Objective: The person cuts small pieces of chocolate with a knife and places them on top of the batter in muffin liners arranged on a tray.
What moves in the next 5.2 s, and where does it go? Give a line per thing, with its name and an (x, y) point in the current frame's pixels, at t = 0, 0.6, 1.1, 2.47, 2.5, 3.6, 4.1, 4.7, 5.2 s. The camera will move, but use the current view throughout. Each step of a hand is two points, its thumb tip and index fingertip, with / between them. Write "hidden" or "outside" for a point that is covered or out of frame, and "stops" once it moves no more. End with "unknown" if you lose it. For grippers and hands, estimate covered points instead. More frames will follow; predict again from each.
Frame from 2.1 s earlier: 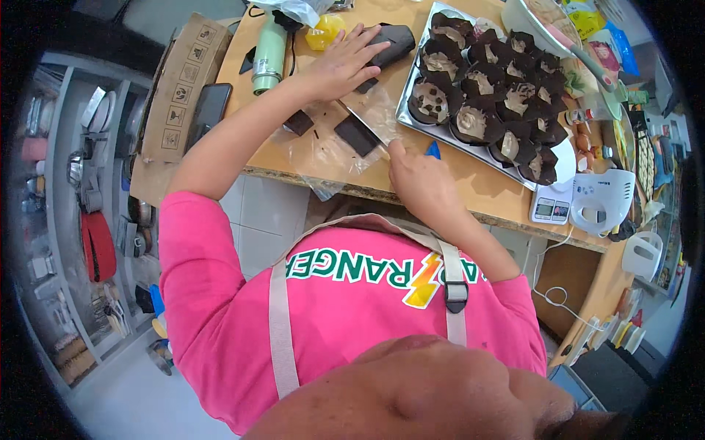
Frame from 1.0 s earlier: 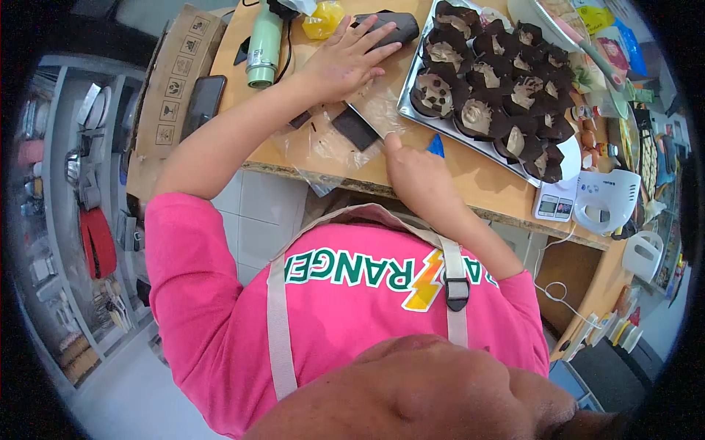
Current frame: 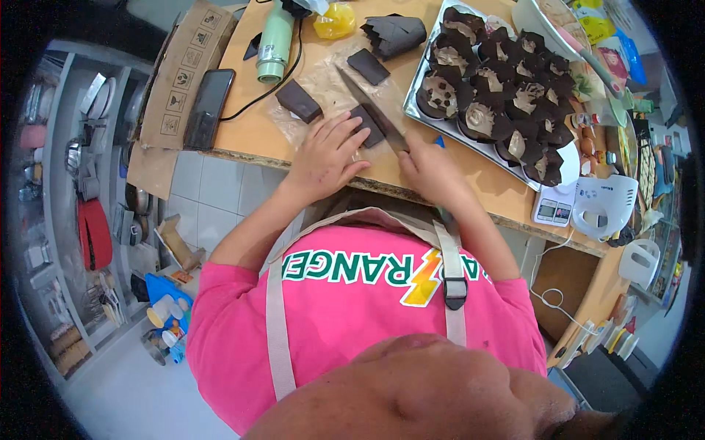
kitchen knife with teal handle: (381, 118) (375, 119) (373, 120) (375, 128) (374, 128) (371, 132) (374, 125) (372, 135) (371, 137)
right hand: (405, 154)/(411, 145) (405, 162)/(412, 153) (402, 164)/(409, 155) (408, 170)/(412, 161) (408, 169)/(411, 162) (404, 167)/(406, 158) (400, 160)/(407, 152) (403, 173)/(409, 164) (402, 176)/(408, 167)

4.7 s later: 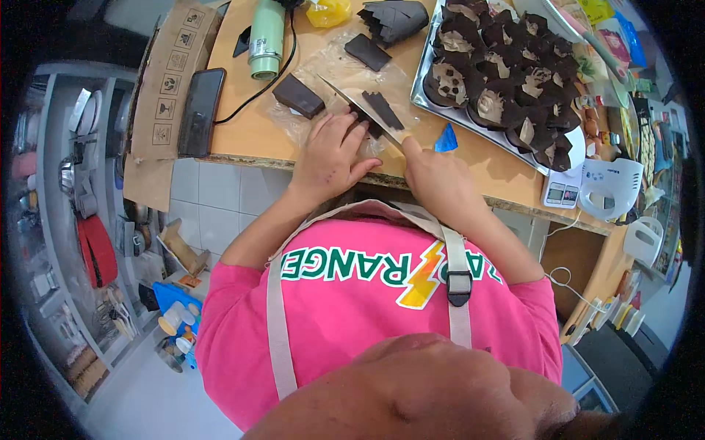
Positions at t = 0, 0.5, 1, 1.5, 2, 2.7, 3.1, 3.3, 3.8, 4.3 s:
kitchen knife with teal handle: (378, 125) (376, 127) (389, 113) (385, 128) (413, 138) (426, 143) (425, 143) (425, 141) (426, 138) (423, 135)
dark chocolate piece: (370, 124) (368, 124) (367, 125) (376, 121) (374, 121) (369, 122) (365, 113) (353, 90) (361, 108) (357, 109)
left hand: (377, 161)/(365, 118) (378, 166)/(365, 121) (378, 157)/(364, 117) (378, 154)/(372, 111) (361, 128)/(363, 80) (353, 128)/(369, 107) (356, 124)/(369, 101) (361, 103)/(369, 75) (377, 131)/(358, 82) (340, 133)/(318, 107)
right hand: (413, 163)/(419, 153) (412, 166)/(417, 157) (417, 151)/(422, 130) (418, 162)/(417, 134) (442, 180)/(447, 156) (447, 184)/(457, 171) (446, 182)/(455, 172) (446, 182)/(456, 173) (450, 184)/(454, 161) (451, 177)/(448, 151)

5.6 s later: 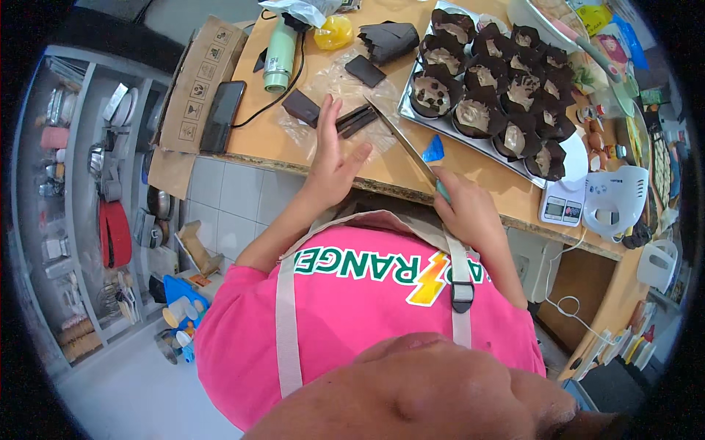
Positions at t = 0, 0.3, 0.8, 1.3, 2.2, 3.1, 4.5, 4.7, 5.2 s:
left hand: (370, 143)/(339, 97) (353, 134)/(335, 99) (367, 143)/(355, 107) (360, 134)/(358, 107) unknown
right hand: (439, 194)/(438, 169) (437, 197)/(438, 173) (438, 197)/(438, 173) (438, 195)/(434, 158) (433, 197)/(425, 156) (430, 194)/(419, 153) (436, 205)/(422, 162) stops

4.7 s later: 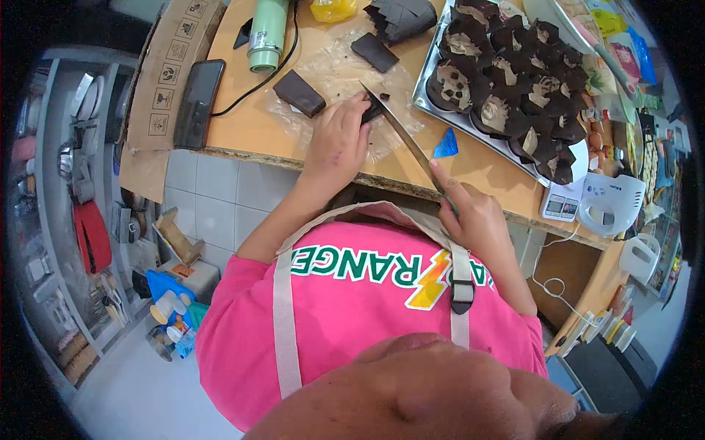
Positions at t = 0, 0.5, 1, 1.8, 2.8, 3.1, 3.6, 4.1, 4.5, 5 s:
kitchen knife with teal handle: (411, 143) (409, 144) (413, 144) (408, 151) (409, 156) (410, 153) (407, 154) (411, 152) (407, 157) (406, 158)
dark chocolate piece: (371, 111) (371, 113) (370, 112) (367, 114) (365, 115) (361, 120) stops
left hand: (368, 123)/(366, 99) (367, 125)/(368, 100) (366, 123)/(365, 100) (368, 124)/(364, 102) (364, 123)/(360, 104) (360, 133)/(356, 107) (353, 132)/(352, 110) stops

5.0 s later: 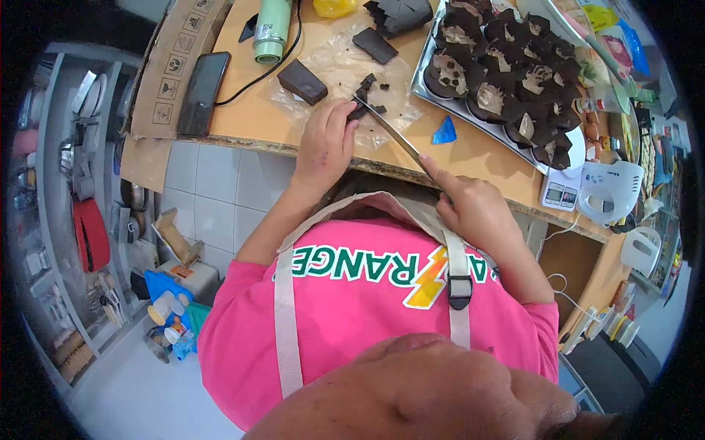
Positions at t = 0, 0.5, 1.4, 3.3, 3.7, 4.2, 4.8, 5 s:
left hand: (354, 121)/(353, 101) (353, 119)/(352, 100) (350, 119)/(347, 100) (352, 121)/(344, 107) stops

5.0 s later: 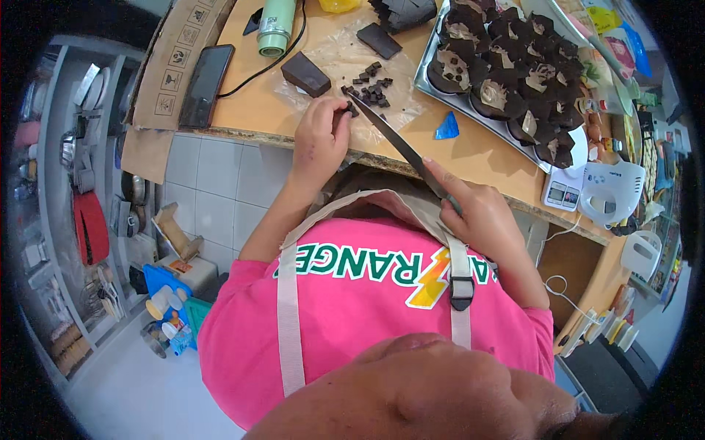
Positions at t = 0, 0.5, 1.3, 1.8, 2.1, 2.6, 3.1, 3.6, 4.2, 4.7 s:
kitchen knife with teal handle: (403, 147) (397, 147) (399, 151) (394, 156) (391, 156) (395, 159) (446, 140) (458, 131) (494, 150) (494, 150)
dark chocolate piece: (350, 108) (352, 110) (351, 114) (347, 110) (348, 111) (354, 107) (366, 98) stops
pinch of small chocolate chunks: hidden hidden hidden hidden hidden hidden (378, 94) (378, 94) (369, 88) (410, 82)
left hand: (349, 113)/(343, 100) (346, 112)/(343, 103) (346, 113)/(345, 105) (343, 115)/(336, 93) (344, 114)/(334, 92) (346, 113)/(334, 95) (345, 110)/(343, 82) (328, 105)/(319, 86) (326, 110)/(316, 97) (328, 111)/(322, 98)
right hand: (449, 205)/(430, 157) (448, 206)/(427, 159) (450, 203)/(431, 156) (446, 210)/(428, 162) (446, 211)/(426, 163) (448, 207)/(425, 159) (470, 191)/(457, 146) (474, 177)/(471, 148) (379, 107)/(368, 94) (412, 69)/(396, 60)

